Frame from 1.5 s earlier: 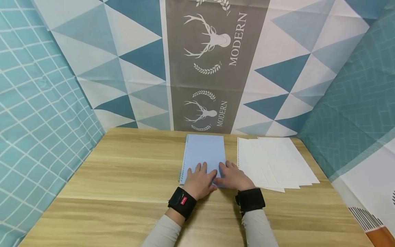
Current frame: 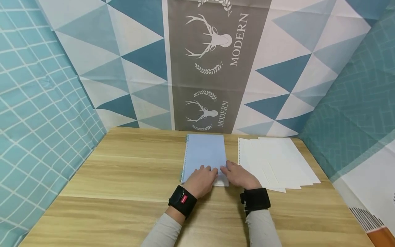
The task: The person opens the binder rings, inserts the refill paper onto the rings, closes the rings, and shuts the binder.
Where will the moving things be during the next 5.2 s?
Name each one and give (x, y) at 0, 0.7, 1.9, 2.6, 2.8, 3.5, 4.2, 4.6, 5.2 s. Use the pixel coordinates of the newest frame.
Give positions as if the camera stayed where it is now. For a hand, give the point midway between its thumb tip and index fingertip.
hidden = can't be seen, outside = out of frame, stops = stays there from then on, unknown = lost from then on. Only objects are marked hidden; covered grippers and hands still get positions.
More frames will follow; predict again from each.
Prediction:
blue loose-leaf ring binder: (204, 158) (204, 158) (204, 155) (201, 157) (198, 157) (190, 156) (186, 158) stops
left hand: (212, 177) (218, 170) (208, 153) (180, 141) (171, 140) (150, 144) (142, 160) (143, 166) (143, 167)
right hand: (221, 166) (216, 173) (212, 176) (212, 176) (212, 176) (213, 178) (211, 175) (211, 175) unknown

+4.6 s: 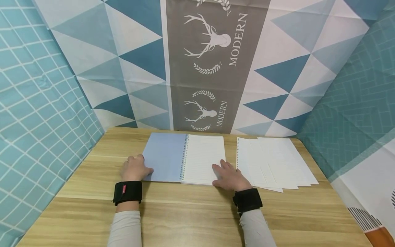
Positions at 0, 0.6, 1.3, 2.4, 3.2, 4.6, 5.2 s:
blue loose-leaf ring binder: (184, 158) (184, 159) (184, 159) (187, 159) (194, 160) (199, 160) (199, 160)
left hand: (141, 166) (142, 168) (178, 168) (181, 172) (190, 173) (194, 181) (191, 181)

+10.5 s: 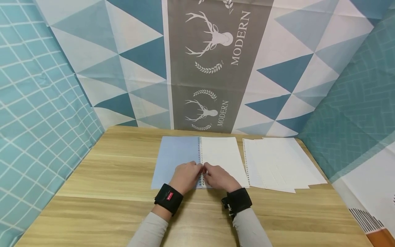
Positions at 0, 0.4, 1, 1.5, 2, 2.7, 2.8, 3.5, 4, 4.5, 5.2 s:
left hand: (196, 173) (196, 171) (196, 171) (195, 172) (197, 173) (197, 172) (197, 172) (196, 174) (194, 174) (195, 173) (197, 162)
right hand: (201, 175) (202, 174) (202, 175) (202, 175) (203, 174) (201, 176) (201, 176) (199, 175) (202, 175) (202, 175) (202, 166)

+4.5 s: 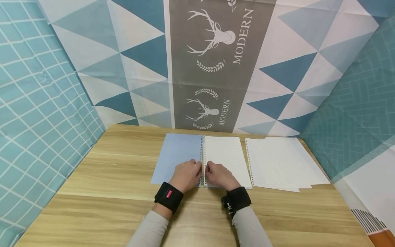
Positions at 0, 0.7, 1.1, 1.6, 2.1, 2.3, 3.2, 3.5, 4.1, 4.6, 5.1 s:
left hand: (196, 172) (198, 161) (199, 146) (200, 143) (199, 144) stops
right hand: (204, 175) (203, 166) (204, 146) (200, 145) stops

